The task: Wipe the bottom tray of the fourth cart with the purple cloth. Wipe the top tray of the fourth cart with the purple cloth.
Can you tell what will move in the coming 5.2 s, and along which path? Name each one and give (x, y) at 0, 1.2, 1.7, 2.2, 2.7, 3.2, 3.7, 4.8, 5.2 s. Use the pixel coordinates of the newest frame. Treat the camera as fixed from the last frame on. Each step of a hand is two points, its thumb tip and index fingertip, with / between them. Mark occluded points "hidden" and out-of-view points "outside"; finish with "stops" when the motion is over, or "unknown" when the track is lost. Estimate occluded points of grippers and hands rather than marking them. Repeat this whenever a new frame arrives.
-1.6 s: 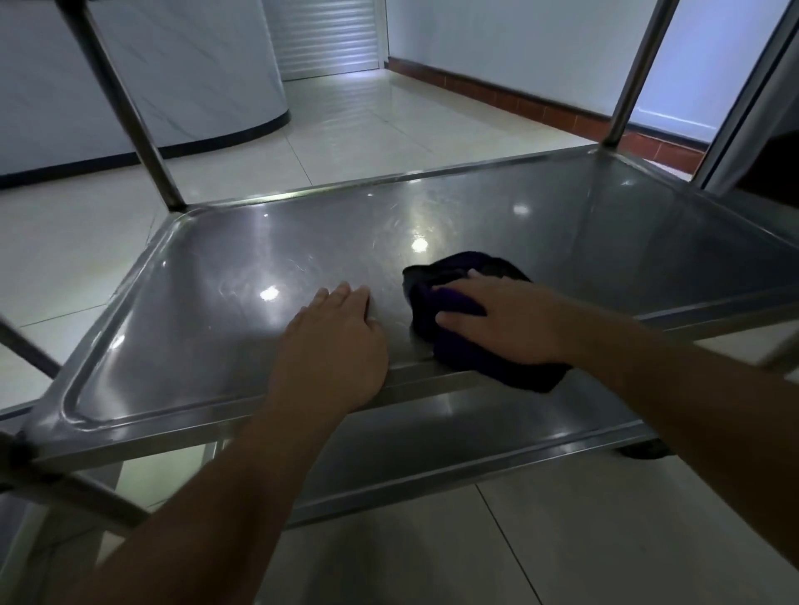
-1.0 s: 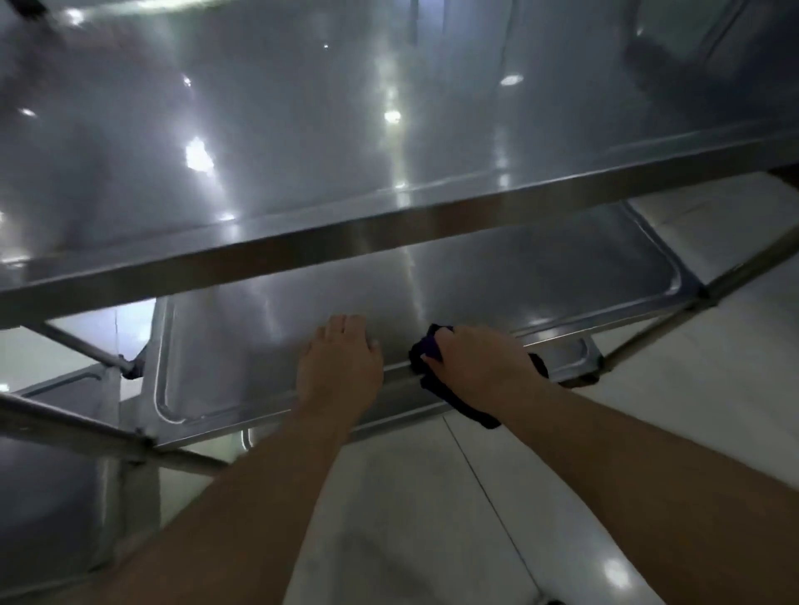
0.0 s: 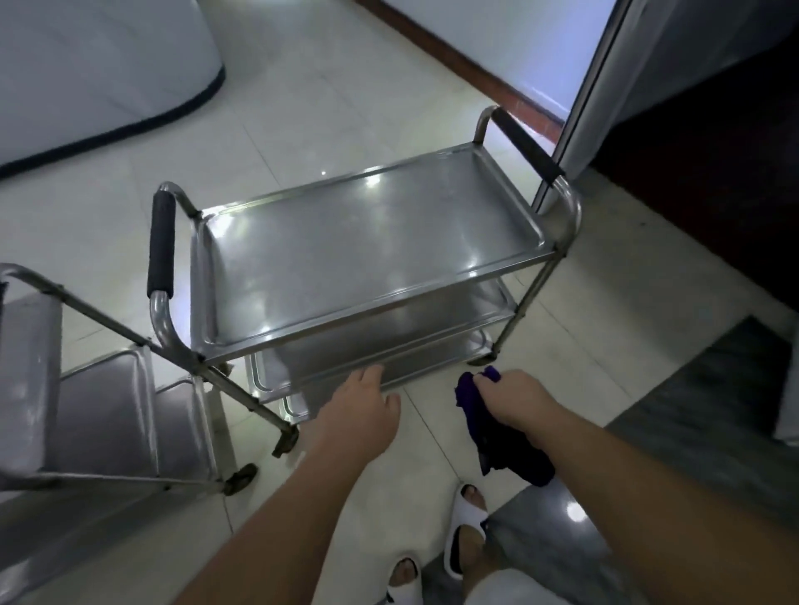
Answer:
dark purple cloth: (497, 429) outside outside (749, 96) (623, 43) (518, 18) (412, 11) (373, 93) (397, 141)
left hand: (392, 389)/(381, 366) outside/(767, 254) (751, 148)/(728, 142) (674, 82)/(651, 81) (566, 64)/(546, 69) (470, 41)/(454, 50) (406, 51)/(393, 66) (428, 112)/(433, 125) (448, 151)/(456, 162)
right hand: (481, 374)/(487, 404) outside outside (731, 69)/(732, 89) (600, 25)/(606, 41) (496, 9)/(506, 18) (391, 5)/(401, 15) (381, 101)/(381, 105) (406, 148)/(405, 150)

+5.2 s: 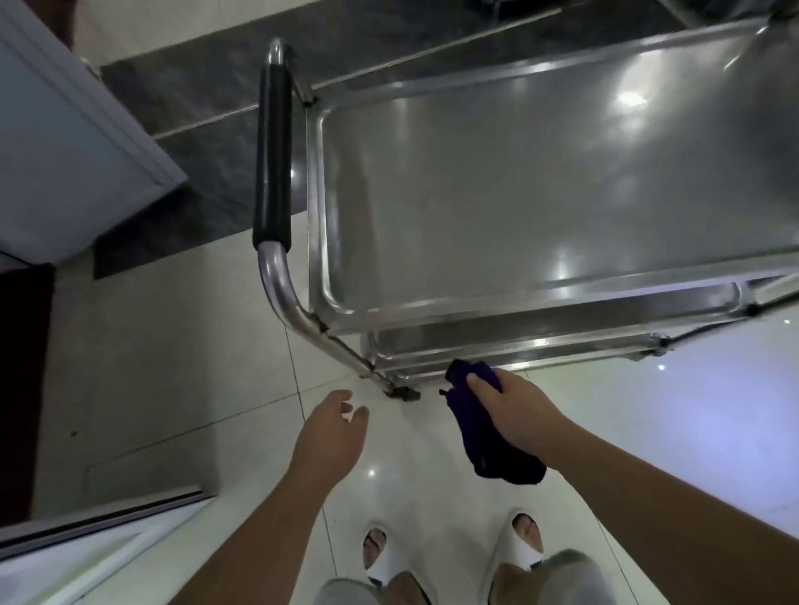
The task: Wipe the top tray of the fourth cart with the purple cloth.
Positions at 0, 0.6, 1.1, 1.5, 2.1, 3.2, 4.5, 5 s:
dark purple cloth: (487, 424) (421, 347) (389, 346) (388, 268) (408, 338) (521, 262) (413, 323) (545, 266)
left hand: (362, 405)/(350, 391) (354, 356)/(354, 353) (354, 356)/(358, 356) (356, 358)/(358, 354) (358, 354)/(356, 353) stops
right hand: (471, 371)/(471, 391) (413, 325)/(418, 322) (368, 352)/(354, 336) (367, 266)/(373, 246) (387, 345)/(383, 318) (498, 252)/(514, 236) (393, 335)/(388, 310) (521, 258)/(532, 242)

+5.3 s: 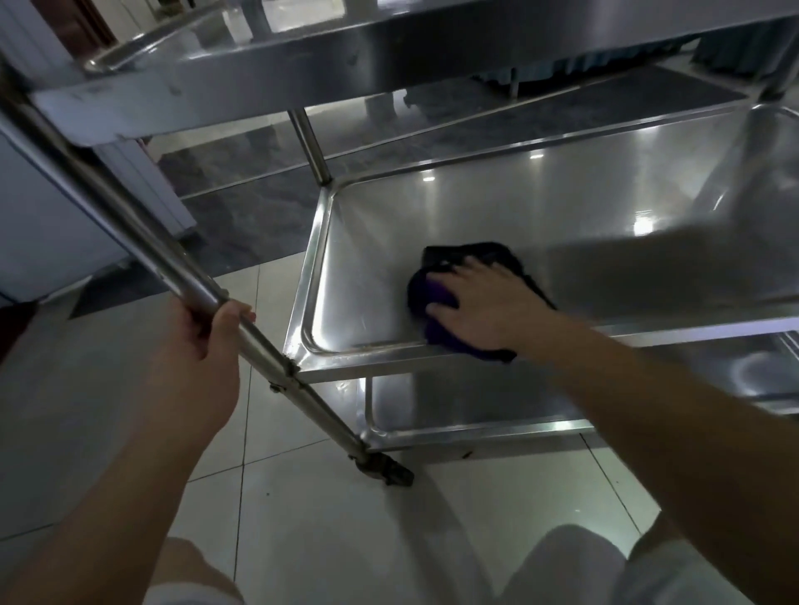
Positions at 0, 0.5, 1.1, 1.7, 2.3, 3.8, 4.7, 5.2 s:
dark purple cloth: (474, 299) (672, 280) (706, 279) (696, 282) (739, 221) outside (769, 195) outside
left hand: (224, 302)/(238, 301) (234, 303)/(234, 314) (405, 394)/(391, 371) (597, 280)/(569, 249) (591, 286)/(565, 250) (592, 288)/(560, 254) (585, 287)/(564, 250) (590, 293)/(561, 257)
right hand: (431, 302)/(431, 276) (622, 272)/(625, 247) (649, 262)/(656, 239) (649, 263)/(655, 237) (696, 202)/(709, 189) outside (727, 182)/(728, 168) outside

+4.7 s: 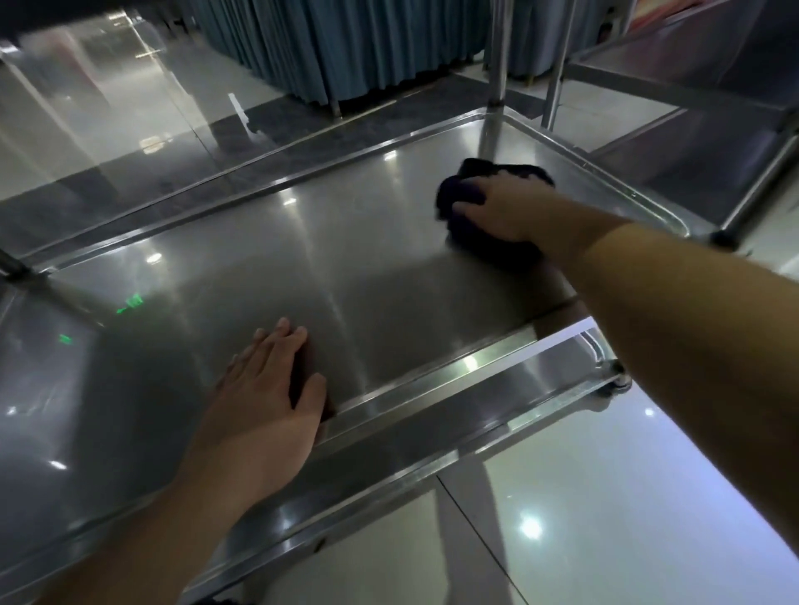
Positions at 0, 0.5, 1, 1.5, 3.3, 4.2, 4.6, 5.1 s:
dark purple cloth: (496, 210) (639, 260) (646, 272) (455, 368) (278, 526) (150, 597) (178, 573) (225, 437)
left hand: (312, 369)/(297, 319) (309, 381)/(297, 328) (311, 378)/(299, 327) (312, 377)/(298, 325) outside outside outside outside
right hand: (454, 204)/(460, 186) (594, 234)/(645, 221) (602, 249)/(597, 234) (425, 352)/(436, 354) (240, 505)/(263, 503) (131, 578)/(155, 554) (143, 597)/(129, 569) (191, 441)/(206, 409)

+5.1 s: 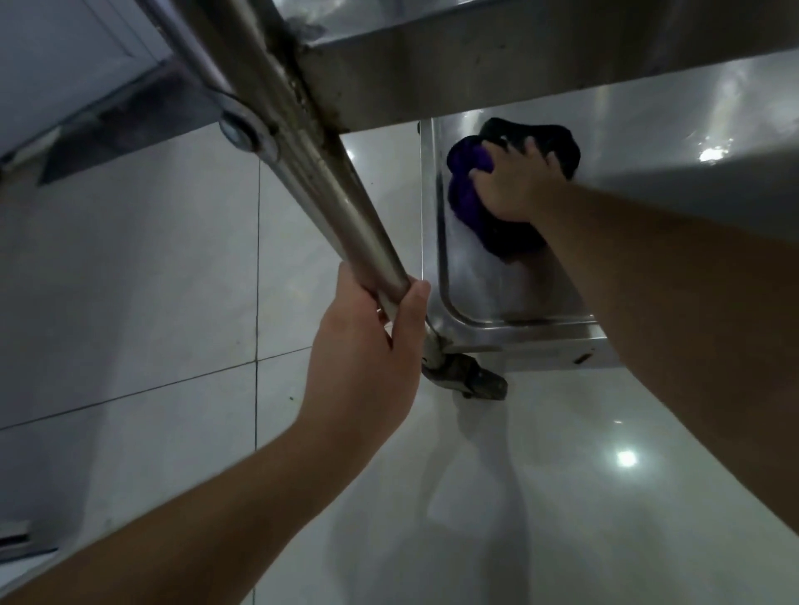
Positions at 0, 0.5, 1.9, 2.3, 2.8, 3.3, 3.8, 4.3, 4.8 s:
dark purple cloth: (509, 185) (532, 307) (657, 202) (466, 286) outside (473, 281) outside (466, 267) (762, 282)
left hand: (423, 282)/(406, 276) (414, 284)/(402, 279) (406, 285)/(397, 279) (406, 285)/(395, 279) (401, 282)/(387, 275) (405, 282)/(389, 272) (399, 289)/(399, 282) (399, 287)/(395, 284) (404, 286)/(397, 275)
right hand: (477, 170)/(489, 144) (503, 310)/(488, 266) (619, 194)/(634, 165) (434, 295)/(434, 248) outside (448, 295)/(431, 256) outside (438, 283)/(425, 244) (716, 287)/(703, 239)

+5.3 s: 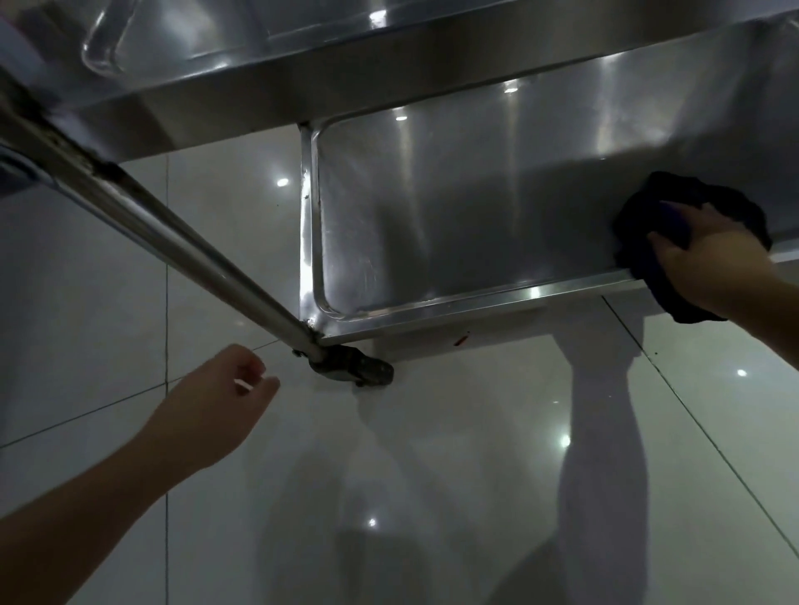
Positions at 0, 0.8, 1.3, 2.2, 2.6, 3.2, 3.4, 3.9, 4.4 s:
dark purple cloth: (687, 244) (692, 244) (661, 232) (679, 166) (700, 188) (644, 255) (768, 227) (761, 181) outside
left hand: (277, 375)/(264, 373) (527, 309)/(518, 305) (565, 237)/(545, 204) (549, 250)/(530, 218) (545, 249)/(530, 214) (550, 253)/(530, 219) (548, 250)/(532, 217) (552, 246)/(535, 214) (558, 251)/(533, 218)
right hand: (653, 234)/(659, 210) (664, 235)/(667, 207) (627, 231)/(623, 193) (646, 166)/(650, 144) (670, 187)/(662, 162) (621, 273)/(617, 250) (739, 228)/(729, 216) (727, 177)/(719, 159) outside

